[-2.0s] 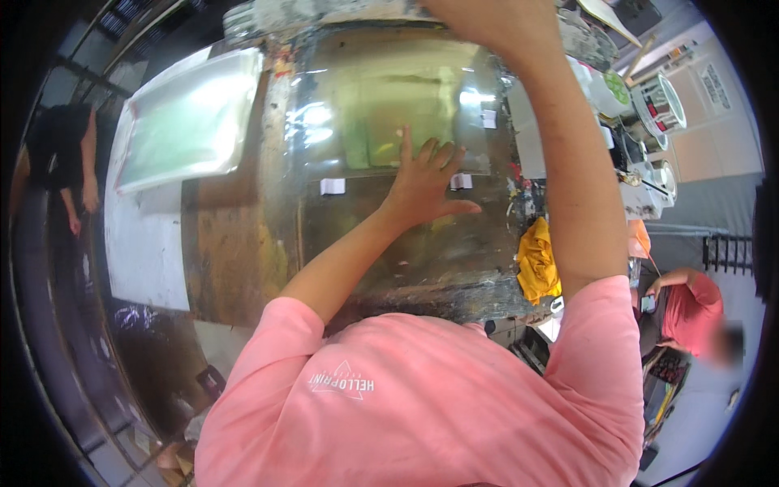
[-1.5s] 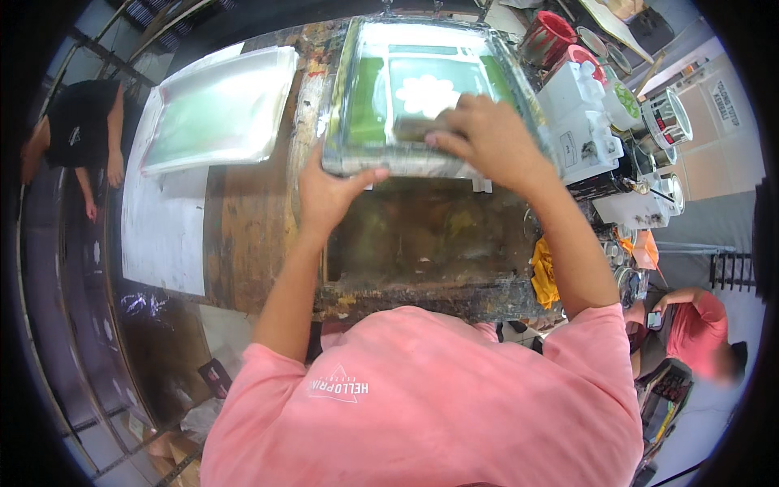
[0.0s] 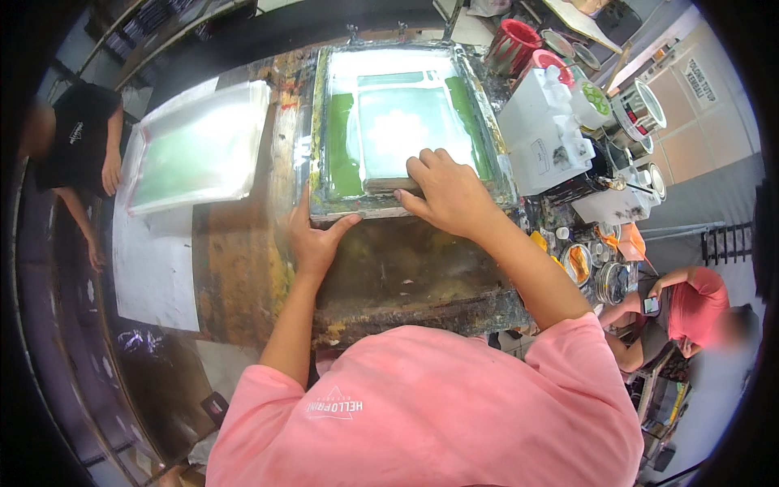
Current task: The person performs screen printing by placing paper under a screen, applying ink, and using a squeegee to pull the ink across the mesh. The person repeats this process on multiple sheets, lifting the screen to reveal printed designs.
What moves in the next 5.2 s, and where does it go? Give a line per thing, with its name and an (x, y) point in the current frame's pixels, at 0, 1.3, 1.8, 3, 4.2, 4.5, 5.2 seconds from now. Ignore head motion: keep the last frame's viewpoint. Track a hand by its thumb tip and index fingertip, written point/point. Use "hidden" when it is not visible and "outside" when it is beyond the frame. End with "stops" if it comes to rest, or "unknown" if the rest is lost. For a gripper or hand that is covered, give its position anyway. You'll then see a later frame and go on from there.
screen printing frame with green mesh: (399, 128) (349, 41) (346, 45) (353, 30) (391, 39) (362, 43) (403, 133)
wooden squeegee: (402, 185) outside (391, 1) hidden hidden hidden (402, 201)
clear plastic sheet: hidden (275, 126) (181, 192) (93, 215) hidden hidden hidden
clear plastic sheet: hidden hidden hidden (330, 171) (400, 147) (386, 155) hidden
left hand: (356, 216)/(311, 183) (195, 129)/(206, 129) (113, 209)/(99, 219) (364, 168)/(354, 164) (468, 228)/(442, 176) (442, 184)/(409, 149) (362, 234)/(318, 194)
right hand: (400, 194)/(416, 173) outside (398, 1)/(441, 10) outside/(441, 3) outside outside (401, 214)/(414, 199)

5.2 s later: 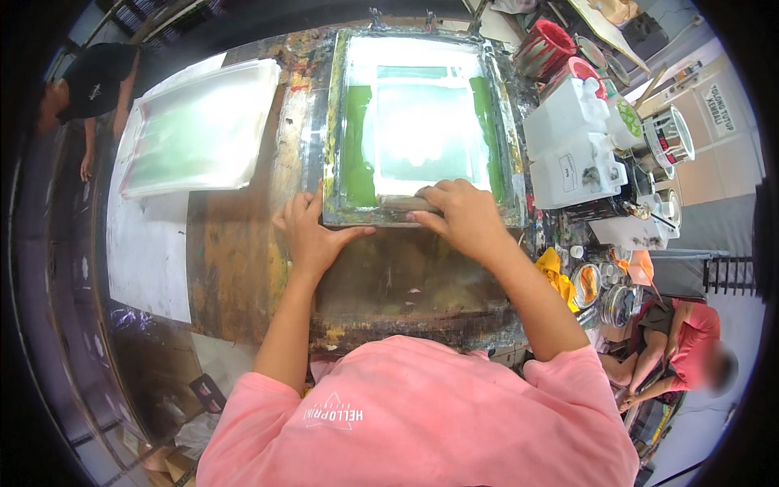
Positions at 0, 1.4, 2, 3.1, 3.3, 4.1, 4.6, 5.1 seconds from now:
screen printing frame with green mesh: (424, 128) (425, 114) (412, 1) (388, 6) (382, 8) outside (417, 3) (418, 21)
wooden squeegee: (416, 202) (423, 156) hidden outside outside outside hidden hidden
clear plastic sheet: hidden hidden (418, 145) (135, 155) (105, 169) (105, 169) hidden hidden
clear plastic sheet: hidden hidden hidden hidden (196, 135) (331, 140) (410, 138) (410, 144)
left hand: (369, 232)/(325, 186) (353, 179)/(306, 144) (336, 174)/(328, 174) (182, 163)/(165, 136) (214, 169)/(205, 150) (413, 173)/(387, 146) (451, 235)/(438, 164) (460, 241)/(444, 169)
right hand: (414, 217)/(430, 202) (425, 165)/(452, 143) outside outside outside outside outside outside

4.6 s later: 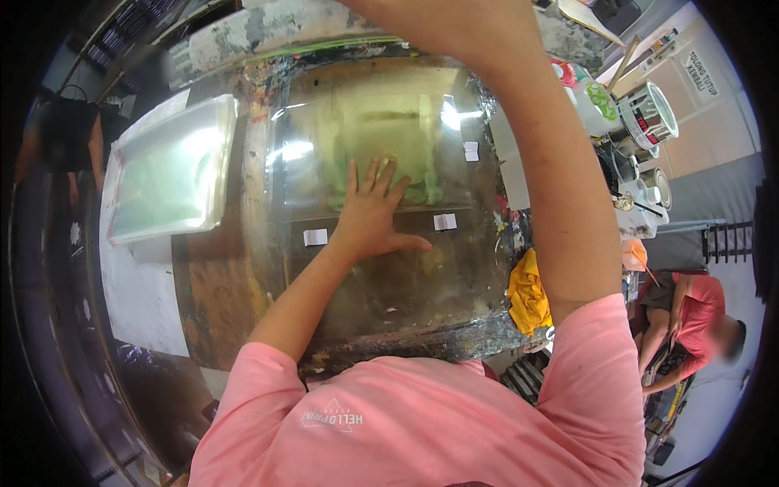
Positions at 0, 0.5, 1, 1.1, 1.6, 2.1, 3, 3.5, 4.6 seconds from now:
screen printing frame with green mesh: (329, 27) (334, 46) (334, 47) (314, 53) (376, 140) (377, 143) (366, 134) (323, 38) (304, 48)
wooden squeegee: hidden hidden hidden hidden (383, 207) (368, 125) (370, 177) hidden outside
clear plastic sheet: (375, 152) (376, 159) (367, 161) (372, 160) (372, 160) (372, 160) (372, 160) (372, 160) (115, 199)
left hand: (425, 247)/(405, 176) (434, 253)/(410, 181) (424, 233)/(392, 166) (369, 182)/(316, 136) (341, 248)/(291, 207) (342, 266)/(297, 222) (308, 215)/(262, 181) (346, 240)/(298, 206) (167, 213)/(147, 192)
right hand: outside outside outside outside (388, 222)/(400, 202) (368, 138)/(376, 123) (375, 182)/(399, 160) outside outside

